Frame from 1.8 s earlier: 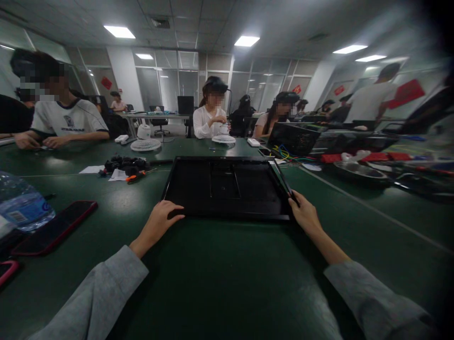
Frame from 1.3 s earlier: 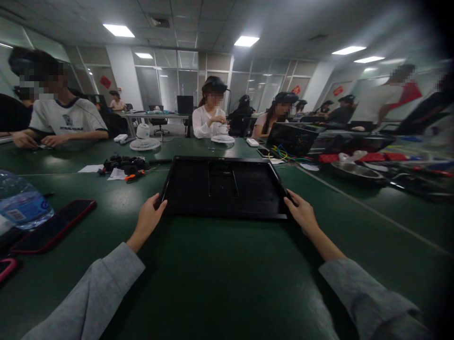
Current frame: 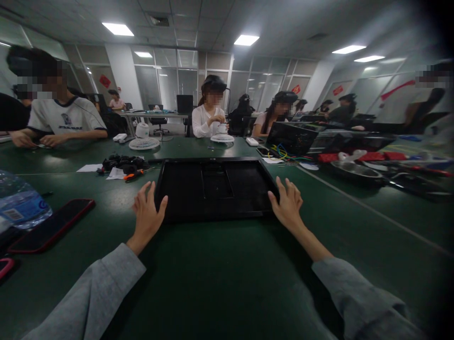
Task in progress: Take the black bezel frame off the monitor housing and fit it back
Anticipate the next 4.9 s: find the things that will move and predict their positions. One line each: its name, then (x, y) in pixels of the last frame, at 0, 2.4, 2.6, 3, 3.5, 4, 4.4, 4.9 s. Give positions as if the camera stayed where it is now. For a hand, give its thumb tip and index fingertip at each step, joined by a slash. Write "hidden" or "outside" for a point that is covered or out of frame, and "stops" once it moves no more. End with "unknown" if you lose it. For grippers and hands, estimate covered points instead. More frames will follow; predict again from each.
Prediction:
black rectangular bezel frame: (216, 187) (322, 183) (327, 183) (334, 164) (255, 154) (216, 182) (214, 189) (216, 191)
black monitor housing: (216, 189) (322, 185) (327, 185) stops
left hand: (165, 197)/(154, 183) (147, 197)/(136, 209) (149, 198)/(138, 208) (150, 198)/(140, 209) (153, 194)/(145, 191) (155, 195)/(154, 195) (157, 202)/(157, 194) (161, 202)/(159, 190)
right hand: (271, 193)/(277, 178) (352, 218)/(387, 216) (356, 220)/(396, 220) (356, 201)/(406, 194) (305, 186)/(337, 169) (278, 197)/(287, 184) (277, 201)/(277, 191) (277, 201)/(277, 192)

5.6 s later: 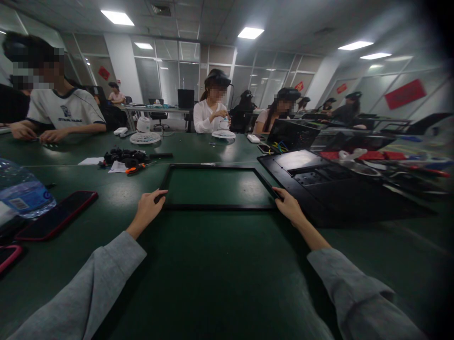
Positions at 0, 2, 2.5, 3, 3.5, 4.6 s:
black rectangular bezel frame: (217, 186) (208, 152) (221, 168) (220, 174) stops
black monitor housing: (325, 184) (229, 178) (219, 177) stops
left hand: (164, 197)/(167, 190) (168, 192)/(165, 190) (178, 202)/(175, 195) (177, 200)/(176, 193) (177, 200)/(179, 194) (163, 188)/(161, 179)
right hand: (276, 200)/(272, 188) (258, 205)/(277, 189) (296, 177)/(286, 180) (280, 194)/(280, 187) (278, 194)/(277, 187) (275, 194)/(277, 185)

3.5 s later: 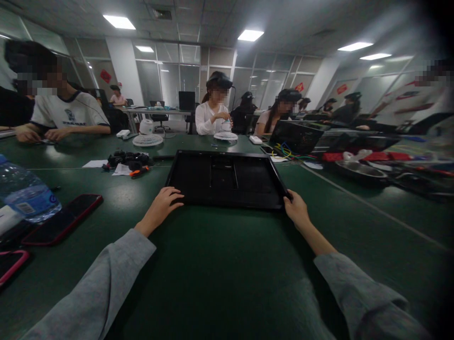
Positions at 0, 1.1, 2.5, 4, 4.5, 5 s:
black rectangular bezel frame: (226, 178) (225, 178) (219, 187) (322, 180) (333, 184) (337, 154)
black monitor housing: (226, 180) (225, 180) (220, 189) (324, 183) (335, 188) (335, 188)
left hand: (183, 203)/(185, 197) (168, 191)/(166, 182) (161, 190)/(156, 191) (162, 188)/(162, 189) stops
right hand: (284, 197)/(283, 189) (282, 196)/(283, 187) (276, 192)/(279, 184) (357, 216)/(390, 219) (361, 213)/(406, 206) (345, 194)/(384, 180)

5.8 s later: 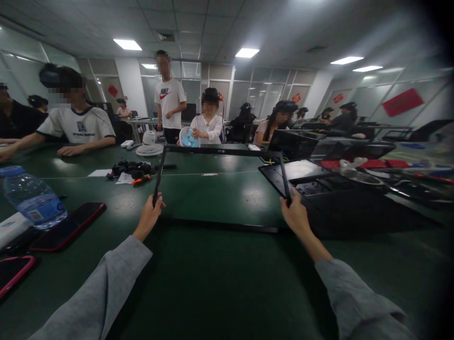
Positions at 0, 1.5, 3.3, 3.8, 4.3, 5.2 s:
black rectangular bezel frame: (222, 187) (229, 167) (218, 199) (215, 172) (221, 162) (222, 181)
black monitor housing: (328, 196) (328, 196) (328, 196) (331, 195) (282, 195) (216, 193)
left hand: (162, 196)/(161, 193) (160, 195)/(153, 184) (186, 223)/(178, 219) (176, 208)/(171, 207) (171, 204)/(167, 203) (176, 212)/(169, 207)
right hand: (281, 199)/(291, 189) (293, 195)/(297, 190) (321, 207)/(335, 198) (334, 217)/(371, 205) unknown

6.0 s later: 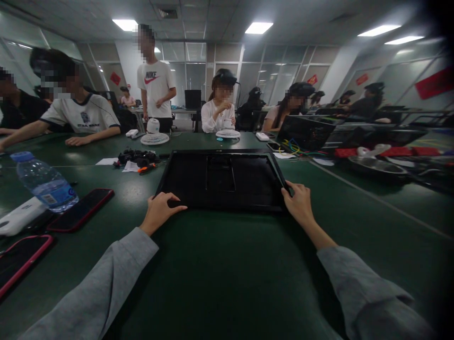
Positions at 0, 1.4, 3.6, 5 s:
black rectangular bezel frame: (222, 178) (224, 181) (340, 180) (239, 172)
black monitor housing: (222, 181) (224, 183) (341, 184) (228, 179)
left hand: (186, 207)/(178, 202) (163, 188)/(162, 189) (159, 190)/(156, 187) (169, 191)/(163, 182)
right hand: (284, 189)/(284, 182) (284, 195)/(285, 186) (360, 210)/(397, 202) (302, 183)/(313, 172)

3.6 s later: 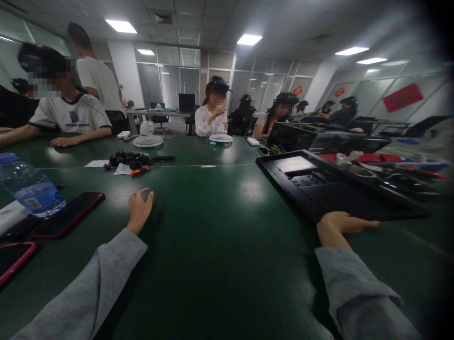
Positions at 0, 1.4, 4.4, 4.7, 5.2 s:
black rectangular bezel frame: (321, 183) (231, 175) (221, 166) (224, 176) (223, 177)
black monitor housing: (321, 186) (221, 182) stops
left hand: (152, 192)/(149, 189) (163, 194)/(157, 185) (173, 199)/(168, 195) (181, 205)/(176, 198) (184, 204)/(183, 198)
right hand: (337, 210)/(366, 202) (287, 186)/(297, 176) (283, 183)/(281, 182) (279, 190)/(280, 184) (278, 188)/(282, 179)

